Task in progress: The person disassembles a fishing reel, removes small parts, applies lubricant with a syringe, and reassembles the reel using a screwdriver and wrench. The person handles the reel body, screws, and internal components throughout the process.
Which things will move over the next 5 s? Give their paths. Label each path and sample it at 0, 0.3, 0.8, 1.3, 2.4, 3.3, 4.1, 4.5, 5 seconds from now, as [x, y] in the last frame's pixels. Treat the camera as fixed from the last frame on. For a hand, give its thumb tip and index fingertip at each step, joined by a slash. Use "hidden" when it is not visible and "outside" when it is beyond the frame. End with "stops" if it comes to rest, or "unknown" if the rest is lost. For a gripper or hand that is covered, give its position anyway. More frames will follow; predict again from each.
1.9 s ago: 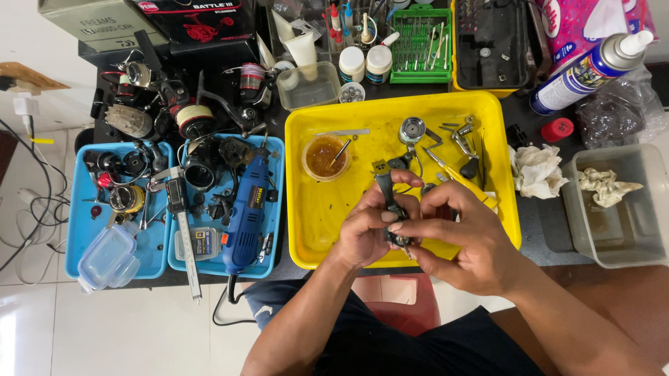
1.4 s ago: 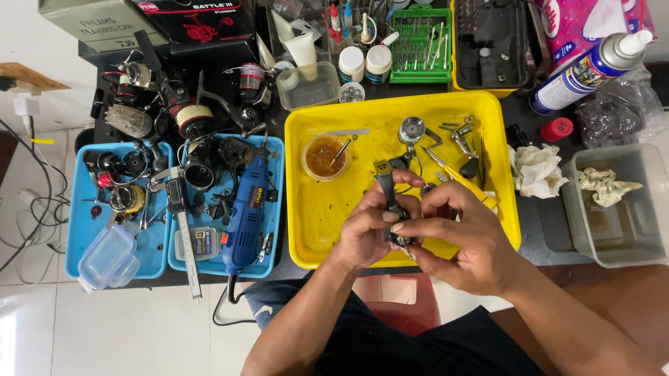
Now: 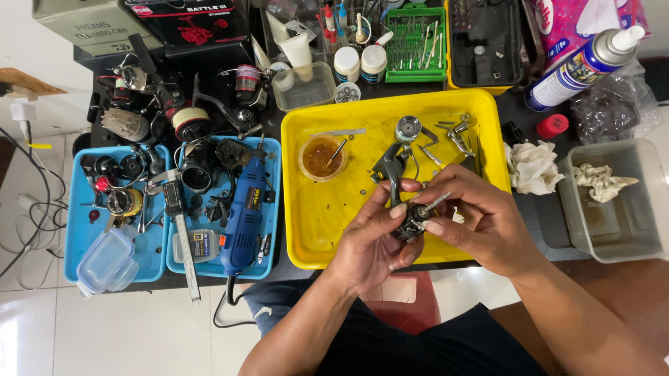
dark grey fishing reel body with shaft: [402, 218] [406, 218] [408, 224] [410, 223] [404, 248] [404, 247] [410, 245] [412, 250] [411, 252]
small black round clutch bearing: [418, 214] [422, 214] [423, 224] [431, 221] [455, 226] [453, 225] [450, 231] [449, 227] [455, 205]
left hand: [399, 213]/[413, 188] [405, 209]/[416, 185] [408, 218]/[419, 193] [410, 218]/[420, 189] [406, 256]/[427, 242] [409, 248]/[426, 238] [431, 234]/[441, 223] [429, 222]/[441, 243] [427, 227]/[461, 221]
right hand: [426, 224]/[417, 198] [426, 223]/[421, 200] [429, 233]/[428, 209] [433, 232]/[433, 209] [463, 242]/[454, 215] [461, 238]/[451, 212] [457, 245]/[449, 213] [463, 236]/[444, 220] [472, 204]/[442, 200]

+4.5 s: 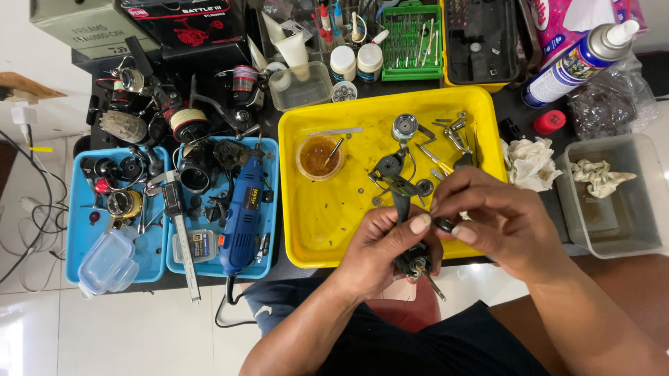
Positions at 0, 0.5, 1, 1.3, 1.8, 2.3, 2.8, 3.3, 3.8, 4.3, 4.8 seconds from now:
dark grey fishing reel body with shaft: [408, 247] [407, 249] [405, 247] [404, 247] [404, 247] [405, 246] [402, 245] [401, 243] [401, 245] [392, 229] [396, 228]
small black round clutch bearing: [444, 223] [450, 201] [448, 198] [448, 198] [450, 199] [451, 198] [448, 199] [445, 204] [447, 211] [455, 247] [426, 258]
left hand: [424, 219]/[436, 239] [421, 224]/[456, 217] [419, 221]/[453, 215] [417, 218]/[453, 214] [418, 219]/[455, 214] [417, 219]/[453, 215] [414, 215]/[450, 215] [413, 215]/[449, 220] [411, 221]/[444, 228] [405, 206]/[434, 209] [407, 204]/[429, 215]
right hand: [457, 232]/[439, 217] [467, 200]/[437, 197] [465, 198]/[436, 193] [465, 199]/[437, 192] [468, 201]/[439, 195] [471, 200]/[440, 193] [465, 203]/[439, 193] [460, 211]/[442, 194] [460, 221]/[442, 202] [462, 259]/[462, 229] [426, 267]/[427, 248]

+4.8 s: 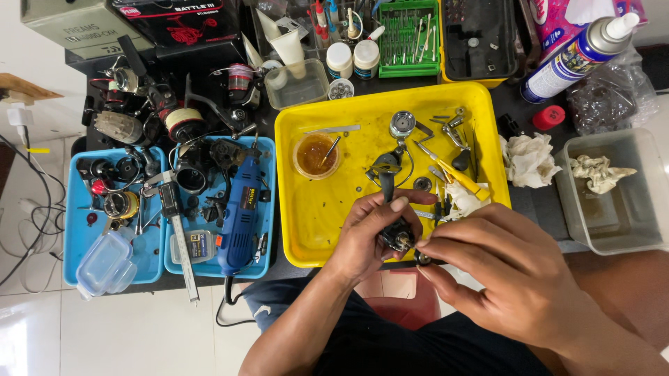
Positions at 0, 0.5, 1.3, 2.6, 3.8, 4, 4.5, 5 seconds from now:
dark grey fishing reel body with shaft: [393, 226] [392, 226] [395, 225] [392, 201] [399, 202] [396, 207] [399, 219] [403, 228]
small black round clutch bearing: [422, 256] [408, 246] [406, 245] [406, 208] [419, 206] [419, 212] [425, 228] [426, 241]
left hand: [404, 201]/[426, 212] [405, 203]/[431, 203] [400, 215]/[430, 196] [397, 209]/[405, 172] [410, 212]/[409, 174] [400, 213]/[404, 174] [409, 229]/[409, 194] [409, 238]/[418, 201]
right hand: [423, 265]/[424, 245] [407, 253]/[409, 237] [408, 253]/[405, 237] [420, 208]/[407, 190] [434, 200]/[407, 183] [421, 225]/[407, 191] [433, 241]/[425, 219] [434, 254]/[428, 230]

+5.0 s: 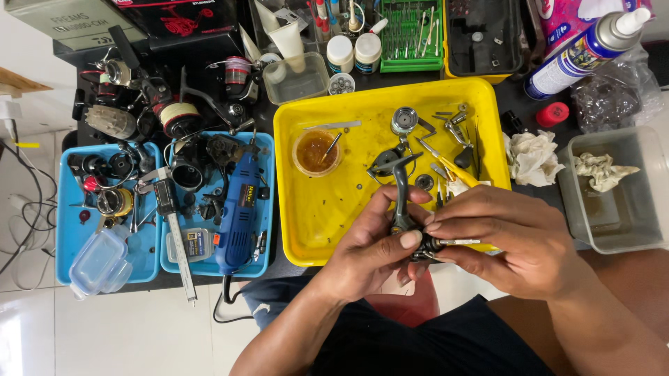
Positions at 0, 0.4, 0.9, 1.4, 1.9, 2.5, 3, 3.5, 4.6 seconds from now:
dark grey fishing reel body with shaft: [407, 229] [412, 231] [411, 233] [418, 229] [419, 226] [414, 240] [411, 248] [396, 236] [391, 246]
small black round clutch bearing: [431, 242] [435, 245] [427, 237] [426, 225] [427, 223] [420, 252] [422, 265] [428, 250] [425, 252]
left hand: [412, 238]/[422, 201] [425, 238]/[429, 209] [414, 228]/[421, 208] [416, 212]/[441, 227] [416, 211]/[435, 220] [405, 240]/[435, 220] [407, 259]/[435, 219] [413, 259]/[410, 224] [411, 263]/[411, 243]
right hand: [438, 256]/[433, 231] [440, 260]/[440, 233] [435, 249]/[430, 224] [445, 232]/[440, 217] [453, 219]/[438, 212] [448, 258]/[428, 235] [435, 287]/[424, 245] [436, 267]/[436, 236] [432, 267]/[433, 244]

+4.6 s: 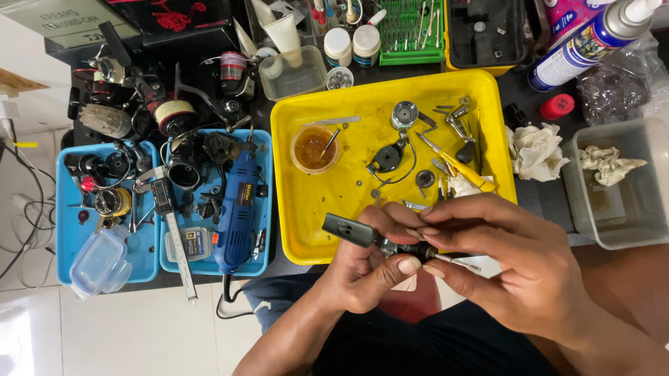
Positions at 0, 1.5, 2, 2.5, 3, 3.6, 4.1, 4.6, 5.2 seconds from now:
dark grey fishing reel body with shaft: [389, 245] [393, 211] [393, 213] [394, 213] [412, 193] [404, 200] [405, 205] [397, 195] [401, 201]
small black round clutch bearing: [424, 252] [408, 223] [408, 224] [408, 225] [438, 183] [427, 183] [428, 187] [418, 182] [424, 193]
left hand: [410, 263]/[409, 242] [401, 214]/[397, 202] [399, 222]/[399, 199] [402, 222]/[396, 204] [411, 210]/[422, 168] [421, 220]/[416, 171] [424, 222]/[417, 175] [394, 210]/[396, 158] [403, 214]/[404, 166]
right hand: [432, 266]/[432, 243] [421, 224]/[401, 180] [421, 222]/[398, 179] [413, 226]/[397, 183] [470, 191]/[452, 141] [419, 213]/[442, 177] [417, 214]/[438, 181] [434, 218]/[462, 155] [441, 213]/[440, 203]

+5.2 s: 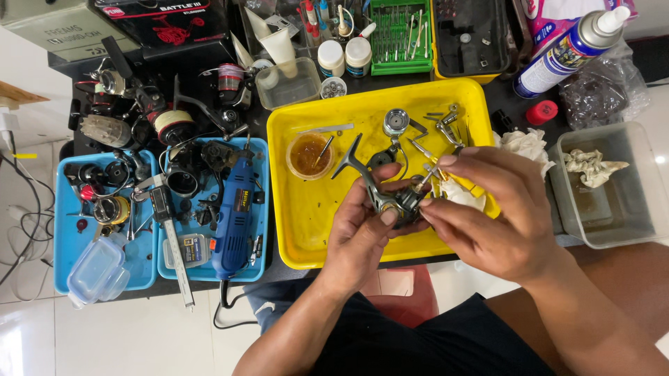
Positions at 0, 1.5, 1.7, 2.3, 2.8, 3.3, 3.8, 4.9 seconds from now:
dark grey fishing reel body with shaft: [392, 204] [325, 187] [326, 190] [353, 198] [376, 209] [380, 210] [385, 214] [379, 216]
small black round clutch bearing: [414, 195] [335, 178] [338, 181] [366, 188] [393, 199] [398, 205] stops
black tweezers with silver tips: hidden hidden [431, 192] [462, 192] [437, 220] [426, 222] [420, 218] [435, 221]
left hand: [393, 215]/[395, 170] [318, 187]/[320, 171] [321, 189]/[322, 172] [351, 198]/[353, 181] [379, 214]/[375, 198] [386, 221]/[380, 201] [389, 222]/[385, 202] [406, 229]/[389, 205]
right hand: [429, 213]/[428, 204] [426, 207]/[441, 188] [429, 207]/[444, 194] [469, 200]/[471, 193] [433, 225]/[431, 204] [425, 222]/[423, 212] [425, 220]/[423, 216] [429, 218]/[428, 211]

